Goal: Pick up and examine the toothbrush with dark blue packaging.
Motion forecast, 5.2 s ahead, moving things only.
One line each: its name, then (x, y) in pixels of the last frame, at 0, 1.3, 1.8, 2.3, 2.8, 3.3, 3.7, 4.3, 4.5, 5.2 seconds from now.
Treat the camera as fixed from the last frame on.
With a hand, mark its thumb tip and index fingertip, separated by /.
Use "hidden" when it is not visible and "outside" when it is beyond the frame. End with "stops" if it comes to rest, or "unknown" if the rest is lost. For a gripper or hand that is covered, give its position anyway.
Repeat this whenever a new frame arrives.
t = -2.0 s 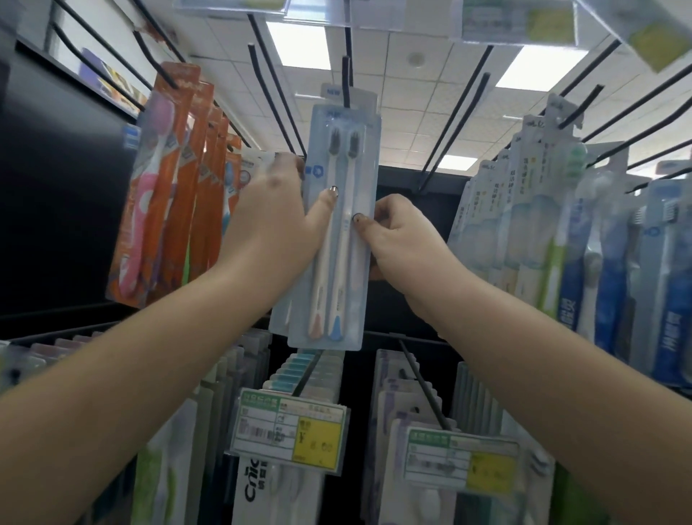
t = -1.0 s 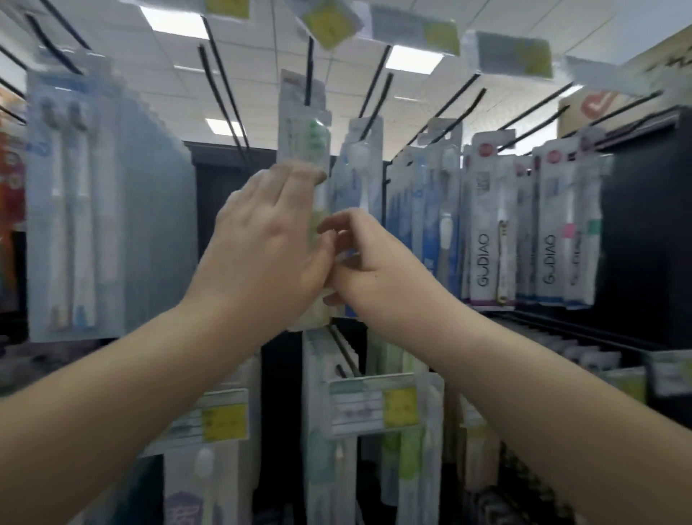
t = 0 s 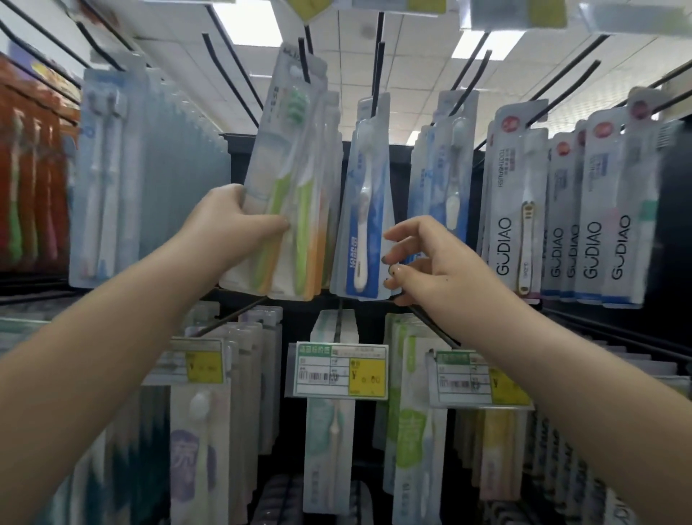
clear green toothbrush pack: (275, 179) (257, 174) (277, 181) (297, 179) stops
dark blue pack with white toothbrush: (364, 203) (364, 203) (364, 203) (364, 203) (364, 203) (364, 203) (364, 203) (359, 197) (354, 193) (351, 194)
left hand: (298, 223)/(282, 213) (271, 214)/(259, 205) (298, 223)/(284, 215) (381, 235)/(346, 146) (495, 302)/(484, 229) (513, 319)/(497, 248) (501, 312)/(487, 251) (416, 278)/(384, 246) (397, 261)/(372, 235) (376, 250)/(365, 231)
right hand: (387, 258)/(377, 235) (399, 274)/(386, 254) (415, 275)/(404, 254) (461, 279)/(448, 256) (535, 291)/(526, 269) (563, 292)/(557, 270) (550, 289)/(546, 267) (505, 279)/(501, 258) (480, 259)/(484, 236) (424, 254)/(460, 232)

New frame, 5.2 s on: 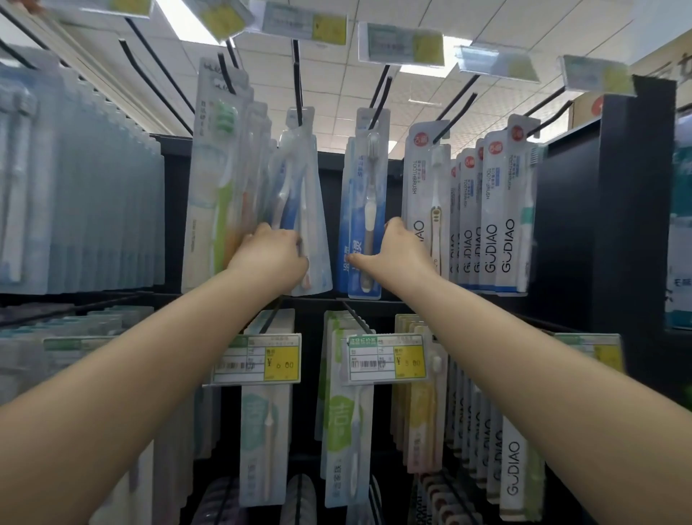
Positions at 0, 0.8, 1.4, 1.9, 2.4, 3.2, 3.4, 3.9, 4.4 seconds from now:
dark blue pack with white toothbrush: (283, 198) (280, 200) (288, 195) (312, 195) (317, 213) (285, 197) (287, 194) (294, 197) (295, 204)
dark blue pack with grey toothbrush: (369, 206) (402, 207) (383, 209) (375, 208) (384, 205) (406, 216) (405, 215) (403, 215) (391, 212)
left hand: (304, 250)/(296, 233) (292, 252)/(287, 222) (296, 242)/(283, 185) (303, 243)/(305, 183) (309, 260)/(292, 199) (295, 267)/(266, 223) (297, 267)/(264, 215) (289, 270)/(261, 217) (307, 263)/(280, 222)
right hand: (347, 254)/(381, 234) (406, 238)/(407, 228) (375, 241)/(380, 238) (368, 232)/(374, 234) (375, 223)/(379, 229) (398, 247)/(403, 239) (395, 249)/(400, 238) (392, 261)/(394, 247) (381, 268)/(383, 253)

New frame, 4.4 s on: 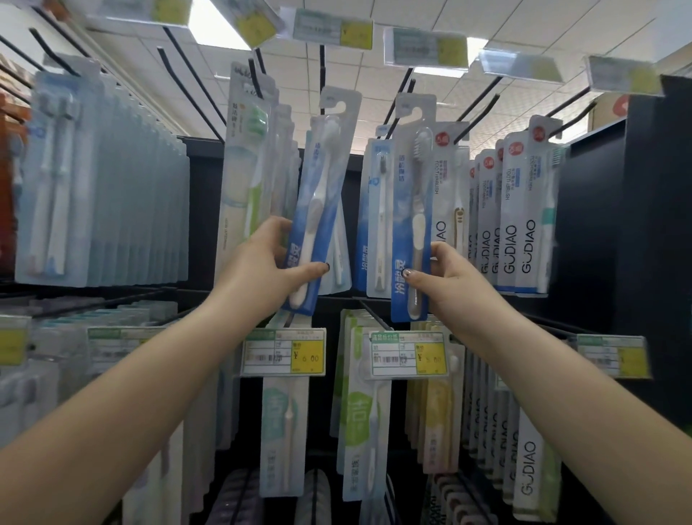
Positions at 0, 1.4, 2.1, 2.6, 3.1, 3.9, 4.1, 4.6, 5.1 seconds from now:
dark blue pack with white toothbrush: (318, 203) (334, 224) (389, 216) (411, 224) (435, 225) (458, 235) (454, 236) (451, 240) (450, 242)
dark blue pack with grey toothbrush: (413, 212) (432, 224) (449, 216) (432, 224) (460, 231) (487, 232) (483, 233) (479, 239) (476, 240)
left hand: (330, 261)/(304, 221) (330, 280)/(315, 262) (398, 260)/(375, 254) (407, 267)/(400, 265) (383, 258)/(390, 227) (376, 214)/(358, 209) (364, 213)/(357, 211) (396, 219)/(362, 202) (389, 217)/(358, 185)
right hand: (402, 266)/(403, 252) (414, 267)/(417, 254) (420, 250)/(409, 235) (420, 231)/(395, 229) (441, 237)/(432, 231) (464, 249)/(462, 250) (455, 248)/(450, 250) (454, 255)/(450, 251) (452, 255)/(448, 253)

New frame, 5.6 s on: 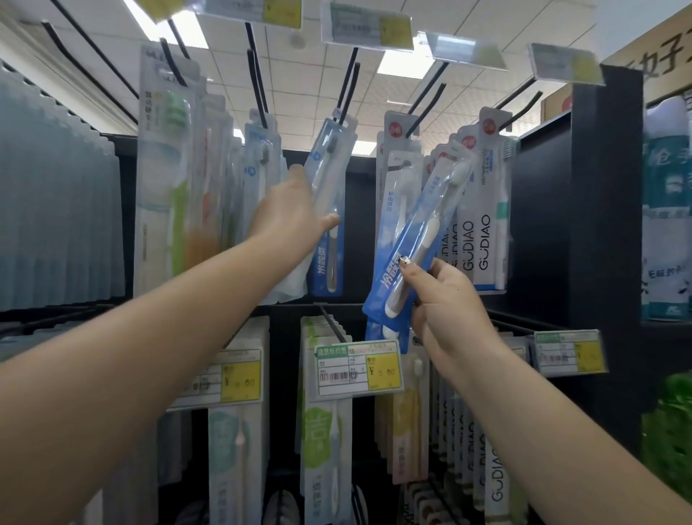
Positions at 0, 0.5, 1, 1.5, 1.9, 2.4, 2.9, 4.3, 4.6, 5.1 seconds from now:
dark blue pack with white toothbrush: (394, 244) (400, 248) (396, 246) (393, 247) (387, 246) (387, 243) (376, 244) (357, 238) (355, 227) (362, 215)
dark blue pack with grey toothbrush: (421, 240) (426, 242) (422, 244) (419, 244) (413, 245) (409, 250) (403, 248) (388, 245) (385, 220) (390, 207)
light blue single toothbrush pack: (318, 203) (350, 211) (333, 208) (316, 195) (312, 201) (344, 183) (314, 189) (256, 201) (250, 203) (266, 203)
left hand: (340, 209)/(304, 181) (370, 200)/(349, 194) (353, 199)/(340, 187) (349, 180)/(329, 177) (345, 185)/(327, 178) (371, 156)/(364, 155) (347, 170)/(336, 170) (280, 176)/(271, 182) (269, 189)/(247, 204) (276, 231)/(242, 200)
right hand: (398, 257)/(395, 255) (405, 261)/(401, 257) (401, 263)/(400, 259) (398, 263)/(397, 259) (392, 264)/(388, 260) (385, 271)/(376, 261) (380, 269)/(373, 261) (367, 268)/(363, 257) (363, 258)/(359, 246) (367, 247)/(362, 235)

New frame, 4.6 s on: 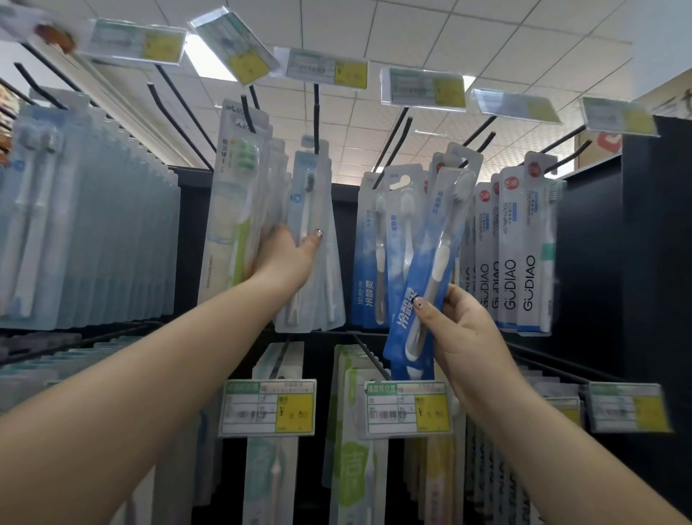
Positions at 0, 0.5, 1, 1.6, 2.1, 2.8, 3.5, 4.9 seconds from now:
dark blue pack with white toothbrush: (404, 265) (412, 254) (407, 241) (397, 228) (393, 250) (372, 251) (368, 250) hidden
dark blue pack with grey toothbrush: (435, 260) (440, 248) (440, 235) (444, 238) (445, 253) (407, 232) (392, 251) (386, 248)
light blue single toothbrush pack: (305, 238) (322, 239) (316, 237) stops
left hand: (320, 224)/(296, 236) (325, 264)/(295, 234) (401, 249)/(397, 256) (389, 218)/(390, 231) (388, 228)/(389, 244) (375, 245)/(368, 255) (367, 254)/(365, 261) (413, 322)/(414, 240)
right hand: (412, 296)/(408, 284) (416, 285)/(411, 273) (416, 275)/(409, 259) (424, 278)/(409, 261) (429, 288)/(416, 271) (397, 267)/(392, 255) (382, 271)/(388, 270) (400, 306)/(413, 252)

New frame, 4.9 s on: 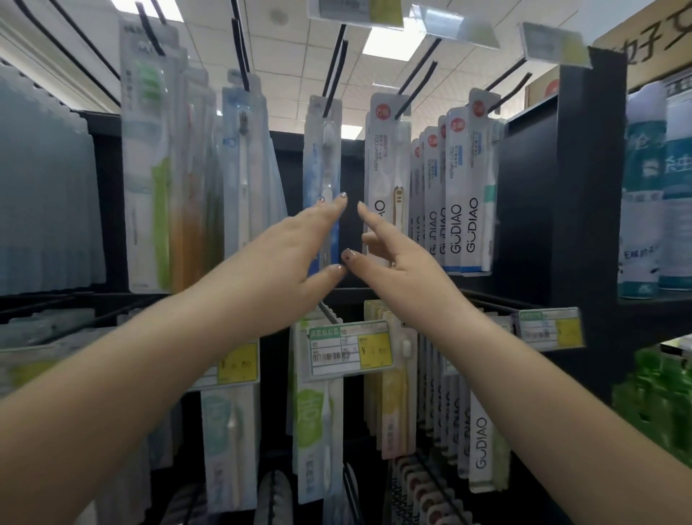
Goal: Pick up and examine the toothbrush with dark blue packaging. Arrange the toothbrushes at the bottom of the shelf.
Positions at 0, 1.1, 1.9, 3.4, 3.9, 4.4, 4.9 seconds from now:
left hand: (354, 264)/(352, 179) outside/(180, 482) outside outside outside outside outside
right hand: (341, 248)/(355, 194) outside/(281, 464) outside outside outside outside outside

